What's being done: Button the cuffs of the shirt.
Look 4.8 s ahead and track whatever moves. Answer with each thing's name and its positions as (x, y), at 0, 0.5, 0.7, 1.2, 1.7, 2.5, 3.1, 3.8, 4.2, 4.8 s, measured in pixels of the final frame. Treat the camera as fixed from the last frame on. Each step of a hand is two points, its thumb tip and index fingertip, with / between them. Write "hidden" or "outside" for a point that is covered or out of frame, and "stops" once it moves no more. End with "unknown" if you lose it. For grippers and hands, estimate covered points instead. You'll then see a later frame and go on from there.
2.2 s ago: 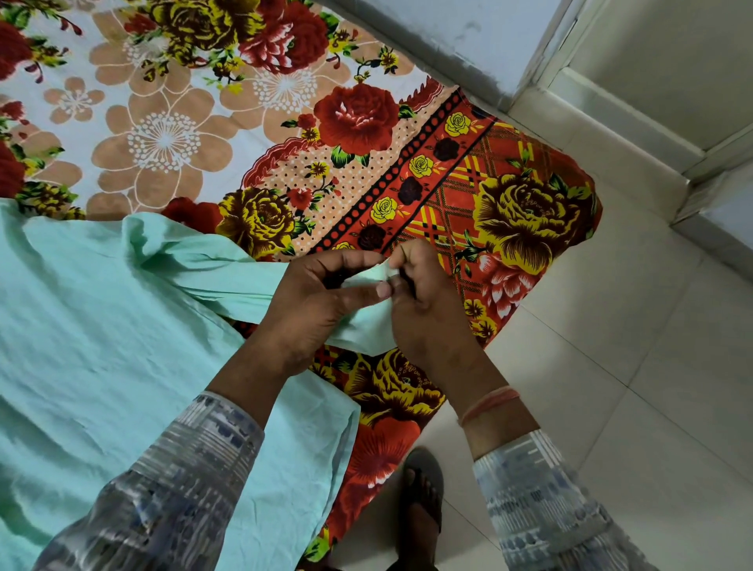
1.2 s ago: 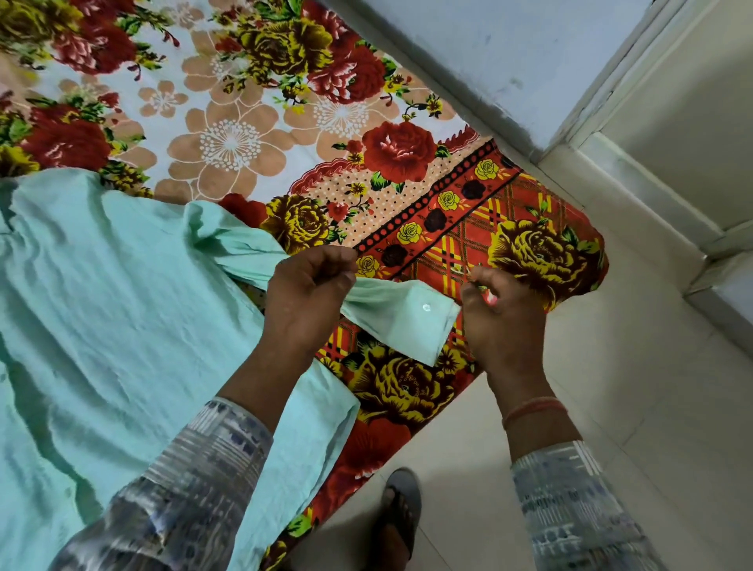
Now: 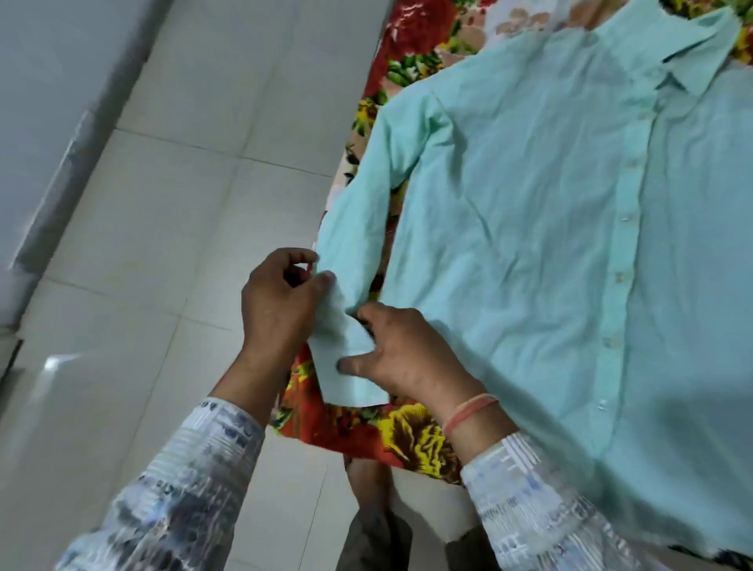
mint green button-up shirt: (600, 283) (584, 273) (592, 275) (577, 276) (576, 274) (579, 281) (576, 283) (569, 287) (571, 282) (575, 281)
left hand: (331, 276)/(322, 262) (307, 310)/(306, 282) (268, 325)/(268, 300) (262, 365)/(245, 341) (251, 363)/(233, 345) (244, 356)/(239, 338) (288, 381)/(270, 357) (283, 375)/(263, 355) (296, 379)/(289, 363) (301, 374)/(310, 369)
right hand: (332, 364)/(343, 324) (365, 284)/(352, 273) (333, 345)/(347, 328) (339, 356)/(354, 342) (334, 350)/(344, 337) (311, 368)/(301, 362) (307, 371)/(302, 351) (310, 367)/(298, 356) (311, 375)/(306, 369) (311, 380)/(315, 372)

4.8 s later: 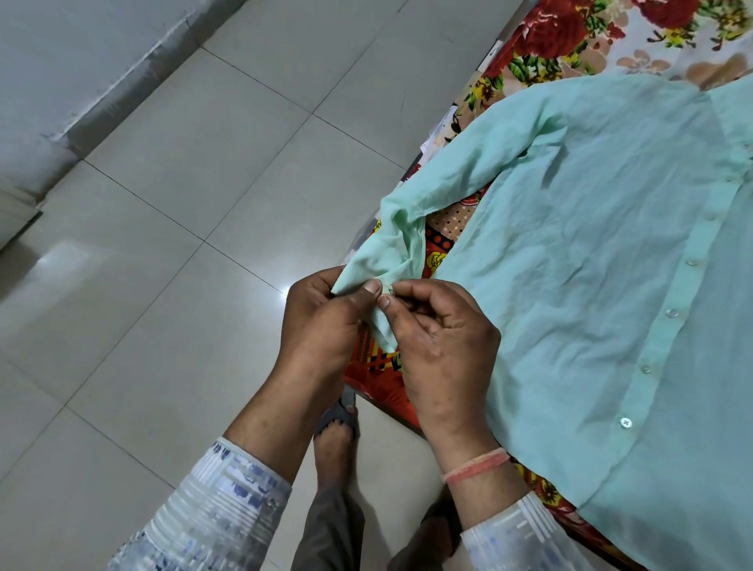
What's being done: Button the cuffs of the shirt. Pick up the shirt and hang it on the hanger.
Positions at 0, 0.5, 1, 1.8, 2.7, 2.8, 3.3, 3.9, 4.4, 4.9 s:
mint green button-up shirt: (635, 306) (634, 308) (631, 307) (624, 304) (658, 308) (658, 308) (658, 308) (646, 265) (670, 240) (634, 262)
left hand: (375, 293)/(389, 289) (381, 289)/(392, 297) (376, 279)/(386, 287) (369, 291)/(373, 272) (508, 185)/(504, 164) (575, 173)/(569, 156) outside outside/(747, 92) outside (724, 88)/(721, 76)
right hand: (390, 297)/(398, 290) (393, 301)/(390, 296) (387, 300)/(385, 295) (391, 284)/(400, 253) (531, 199)/(554, 176) (598, 180)/(625, 157) outside outside outside outside

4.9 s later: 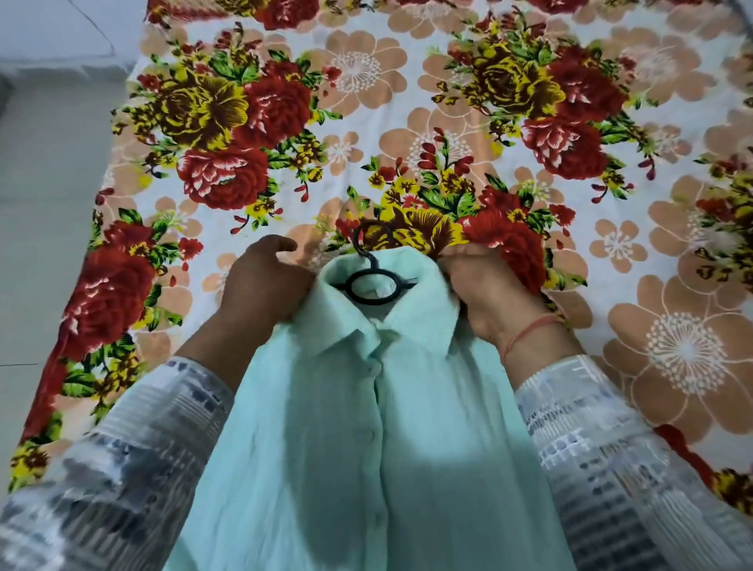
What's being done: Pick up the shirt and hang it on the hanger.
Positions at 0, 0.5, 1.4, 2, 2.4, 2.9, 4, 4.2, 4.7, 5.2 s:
left hand: (306, 271)/(303, 250) (365, 251)/(348, 224) unknown
right hand: (434, 263)/(426, 260) (394, 283)/(407, 246) unknown

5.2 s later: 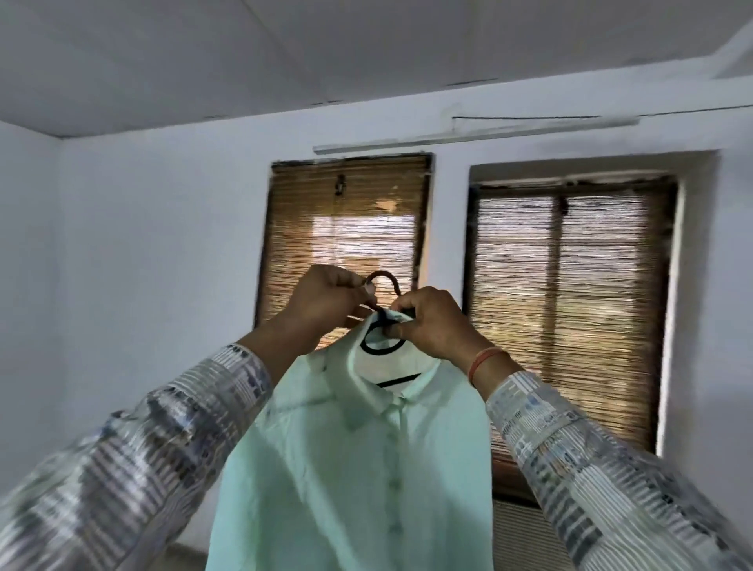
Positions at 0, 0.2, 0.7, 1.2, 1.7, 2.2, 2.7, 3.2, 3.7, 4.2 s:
mint green button-up shirt: (371, 471) (436, 467) (583, 499) outside outside outside outside outside hidden hidden
black plastic hanger: (382, 337) (457, 348) (649, 377) outside outside outside outside hidden hidden hidden
left hand: (376, 295)/(375, 302) (453, 320)/(454, 324) (658, 375)/(654, 376) outside outside outside outside unknown
right hand: (390, 337)/(396, 329) (460, 353)/(465, 339) (659, 400)/(647, 394) outside outside outside outside unknown

